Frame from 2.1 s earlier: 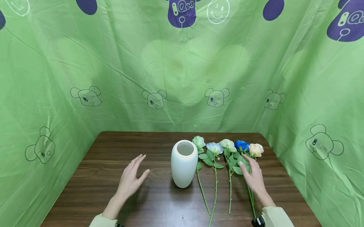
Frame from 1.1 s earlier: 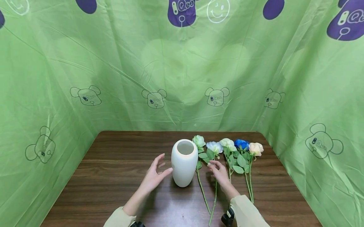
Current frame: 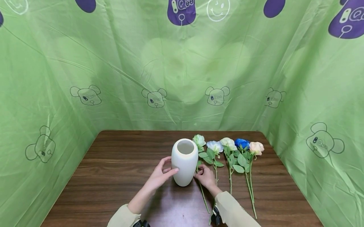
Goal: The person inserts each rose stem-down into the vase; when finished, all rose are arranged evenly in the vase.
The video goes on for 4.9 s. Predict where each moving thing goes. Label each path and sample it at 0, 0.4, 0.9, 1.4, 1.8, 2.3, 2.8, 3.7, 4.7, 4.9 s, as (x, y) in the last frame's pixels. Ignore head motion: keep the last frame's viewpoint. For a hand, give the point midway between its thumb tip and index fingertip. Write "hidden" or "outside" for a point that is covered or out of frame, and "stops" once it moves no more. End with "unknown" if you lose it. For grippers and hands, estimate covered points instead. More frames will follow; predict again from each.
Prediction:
light green rose: (199, 141) (200, 141) (197, 137) (208, 125) (218, 113) (238, 96) (264, 87) (231, 72) (193, 114) (193, 117)
right hand: (196, 173) (199, 171) (208, 174) (214, 167) (217, 160) (222, 150) (234, 136) (208, 128) (189, 148) (189, 149)

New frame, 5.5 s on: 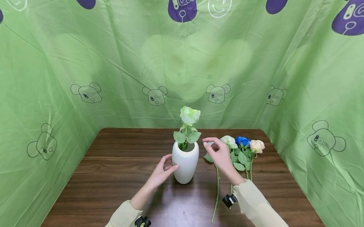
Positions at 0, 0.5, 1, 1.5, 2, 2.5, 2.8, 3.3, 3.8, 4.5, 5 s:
pale blue rose: (215, 144) (215, 144) (215, 144) (215, 144) (215, 145) (215, 145) (211, 145) (209, 136) (219, 124) (243, 106) (270, 105)
right hand: (203, 143) (212, 152) (217, 159) (219, 166) (217, 170) (216, 171) (215, 171) (214, 165) (216, 157) (226, 140) (236, 127)

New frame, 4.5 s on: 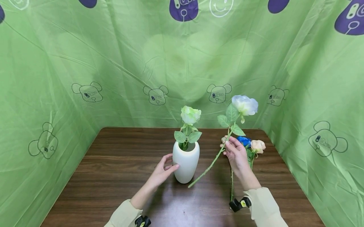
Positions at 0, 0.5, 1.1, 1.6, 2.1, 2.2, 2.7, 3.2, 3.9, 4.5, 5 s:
pale blue rose: (245, 106) (271, 105) (275, 80) (217, 83) (177, 102) (174, 106) (174, 112) (173, 122) stops
right hand: (226, 141) (237, 127) (231, 117) (201, 128) (187, 141) (186, 143) (187, 145) (191, 142) (214, 147) (226, 158) (234, 163)

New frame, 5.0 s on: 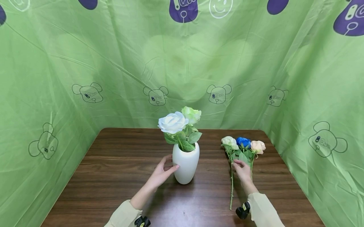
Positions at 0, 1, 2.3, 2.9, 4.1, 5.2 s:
cream rose: (229, 143) (229, 143) (228, 127) (240, 111) (289, 81) (185, 97)
right hand: (234, 163) (233, 171) (225, 158) (230, 146) (239, 119) (191, 144)

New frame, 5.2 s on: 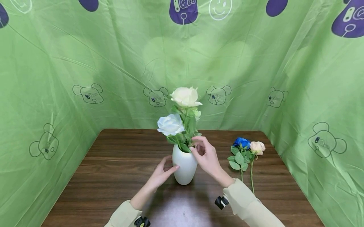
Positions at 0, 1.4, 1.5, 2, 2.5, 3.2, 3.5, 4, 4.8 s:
cream rose: (185, 98) (191, 121) stops
dark blue rose: (242, 143) (242, 143) (242, 143) (242, 143) (242, 143) (242, 143) (242, 144) (241, 144) (225, 132)
right hand: (191, 144) (214, 140) (219, 142) (230, 150) (242, 159) (246, 168) (244, 171) (240, 172) (228, 164)

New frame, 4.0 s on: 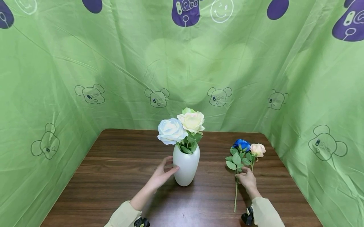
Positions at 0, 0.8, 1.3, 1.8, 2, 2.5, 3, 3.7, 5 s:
dark blue rose: (242, 146) (226, 134) (225, 118) (231, 102) (234, 97) (270, 86) (291, 78) (234, 80) (218, 101)
right hand: (240, 174) (228, 166) (224, 157) (224, 148) (224, 145) (234, 129) (237, 118) (208, 129) (211, 116)

